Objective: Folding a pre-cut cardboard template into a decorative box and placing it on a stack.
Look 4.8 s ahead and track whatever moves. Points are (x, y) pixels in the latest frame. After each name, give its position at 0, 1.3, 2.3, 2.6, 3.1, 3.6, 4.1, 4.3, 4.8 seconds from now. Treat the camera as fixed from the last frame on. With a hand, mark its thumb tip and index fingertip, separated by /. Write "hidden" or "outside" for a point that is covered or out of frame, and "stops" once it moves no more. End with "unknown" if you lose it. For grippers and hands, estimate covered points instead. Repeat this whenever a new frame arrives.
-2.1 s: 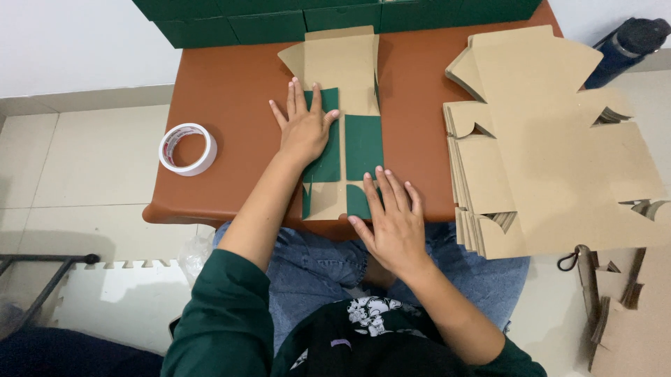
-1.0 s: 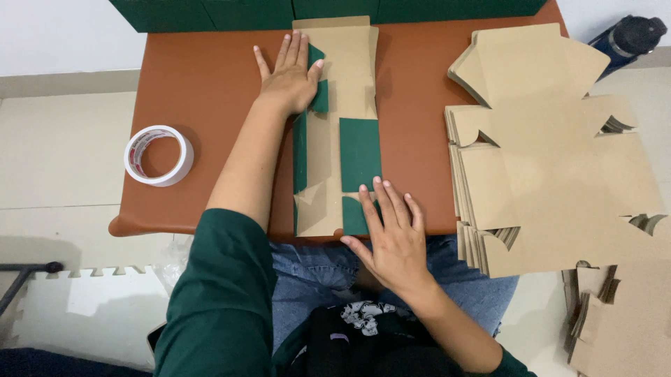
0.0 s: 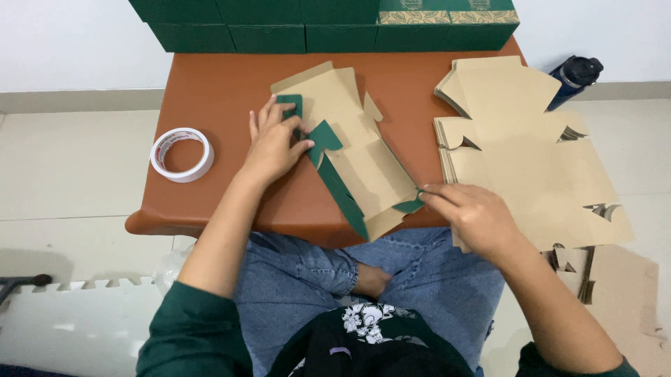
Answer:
green and tan cardboard box template: (348, 147) (336, 158) (326, 157) (327, 162) (335, 140) (333, 141) (335, 141) (338, 139) (338, 136)
left hand: (311, 146)/(305, 135) (374, 187)/(368, 189) (381, 203)/(384, 200) (355, 210)/(362, 217) (288, 183)/(280, 179) (301, 215)/(293, 211) (282, 211)/(283, 215) (282, 212)/(284, 215) (295, 205)/(291, 211)
right hand: (437, 198)/(425, 196) (421, 203)/(415, 203) (432, 178)/(418, 172) (451, 169)/(424, 165) (366, 227)/(345, 204) (344, 186)/(343, 182) (349, 185)/(351, 185) (344, 179)/(348, 177) (345, 177)/(343, 178)

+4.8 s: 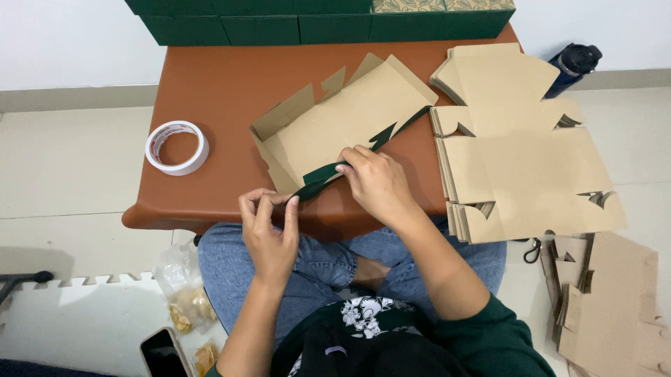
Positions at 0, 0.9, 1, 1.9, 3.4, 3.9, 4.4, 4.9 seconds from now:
green and tan cardboard box template: (338, 128) (338, 125) (338, 125) (337, 120) (328, 134) (326, 139) (340, 125) (322, 126)
left hand: (295, 197)/(291, 203) (314, 178)/(315, 170) (310, 178)/(309, 170) (310, 180)/(312, 174) (298, 195)/(308, 182) (319, 200)/(317, 192) (301, 162)/(323, 152) (273, 157)/(274, 157)
right hand: (345, 169)/(343, 170) (344, 169)/(334, 170) (353, 161)/(340, 144) (362, 149)/(362, 147) (373, 131)/(359, 117) (353, 165)/(354, 146) (342, 198)/(343, 195) (353, 193)/(353, 192)

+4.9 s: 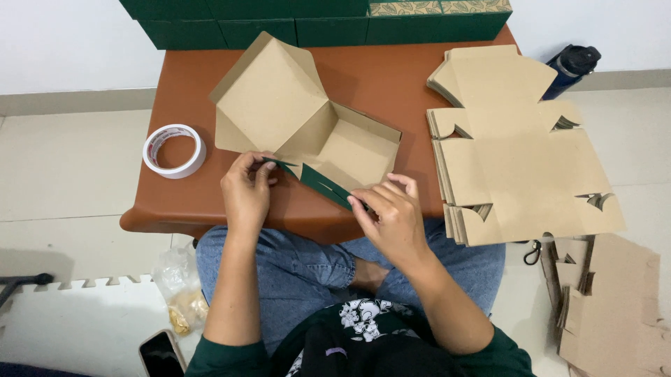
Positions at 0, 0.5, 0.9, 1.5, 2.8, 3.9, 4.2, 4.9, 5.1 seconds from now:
green and tan cardboard box template: (320, 131) (319, 129) (324, 128) (339, 133) (335, 139) (335, 161) stops
left hand: (271, 162)/(272, 163) (296, 166)/(296, 163) (300, 164)/(307, 162) (307, 171)/(321, 169) (278, 122)/(274, 106) (286, 183)/(294, 143) stops
right hand: (351, 198)/(350, 197) (351, 193)/(349, 190) (348, 194)/(347, 193) (327, 212)/(329, 185) (394, 113)/(397, 102) (392, 182)/(369, 148) (396, 190)/(369, 153) (396, 183)/(379, 144) (399, 184)/(379, 147)

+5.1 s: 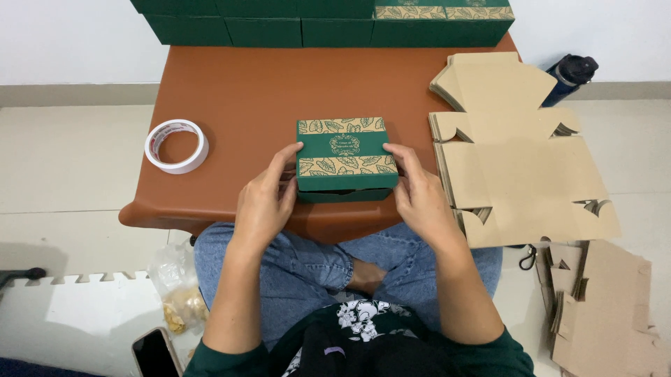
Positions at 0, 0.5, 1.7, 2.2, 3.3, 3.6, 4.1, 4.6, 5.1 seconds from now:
green and tan cardboard box template: (345, 158) (344, 159) (342, 161) (343, 160) (449, 46) (439, 3) outside outside (440, 4)
left hand: (292, 182)/(301, 144) (307, 194)/(308, 179) (307, 195)/(304, 188) (306, 192)/(308, 189) (398, 79)/(403, 63) (394, 31)/(400, 15) (389, 7)/(391, 0) (397, 16)/outside (388, 197)/(389, 166)
right hand: (403, 184)/(384, 146) (386, 186)/(381, 170) (388, 189)/(381, 188) (388, 190)/(382, 190) (489, 88)/(486, 70) (474, 35)/(471, 19) (462, 21)/outside (462, 49)/outside (395, 227)/(406, 184)

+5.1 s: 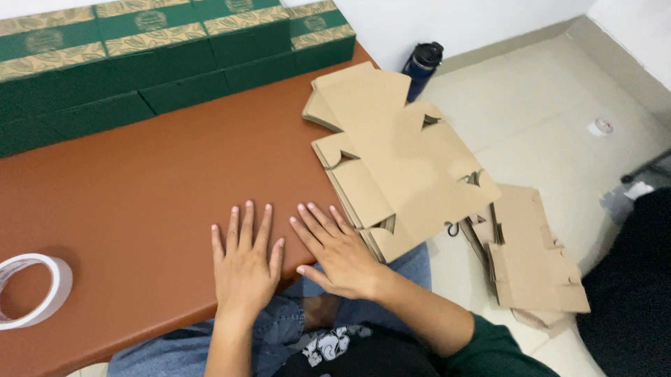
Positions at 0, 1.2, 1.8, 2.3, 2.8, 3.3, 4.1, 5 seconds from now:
green and tan cardboard box template: (393, 152) (393, 152) (387, 146) (386, 145) (388, 146) (400, 129) (252, 201) (213, 204)
left hand: (280, 242)/(270, 208) (393, 249)/(388, 218) (391, 246)/(389, 231) (392, 240)/(390, 224) (393, 227)/(389, 220) (409, 182)/(417, 168) (207, 316)/(221, 299) (189, 327)/(180, 312)
right hand: (298, 270)/(293, 220) (457, 218)/(454, 201) (454, 219)/(452, 197) (448, 223)/(447, 195) (450, 225)/(450, 197) (489, 175)/(480, 161) (329, 259)/(310, 256) (296, 261)/(283, 257)

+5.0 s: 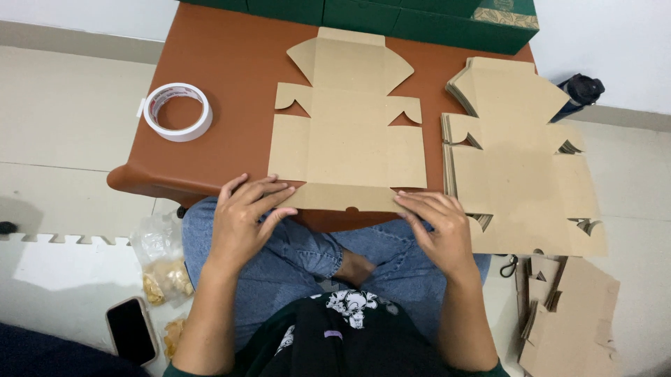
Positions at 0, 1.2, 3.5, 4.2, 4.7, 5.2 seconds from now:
green and tan cardboard box template: (349, 126) (349, 114) (346, 113) (348, 119) (343, 170) (346, 158)
left hand: (297, 210)/(294, 195) (295, 161)/(302, 151) (258, 339)/(247, 335) (331, 202)/(325, 145) (265, 209)/(277, 202) (291, 158)/(272, 138)
right hand: (402, 210)/(394, 200) (299, 193)/(314, 149) (364, 194)/(384, 159) (362, 201)/(383, 160) (411, 230)/(405, 217) (400, 177)/(423, 148)

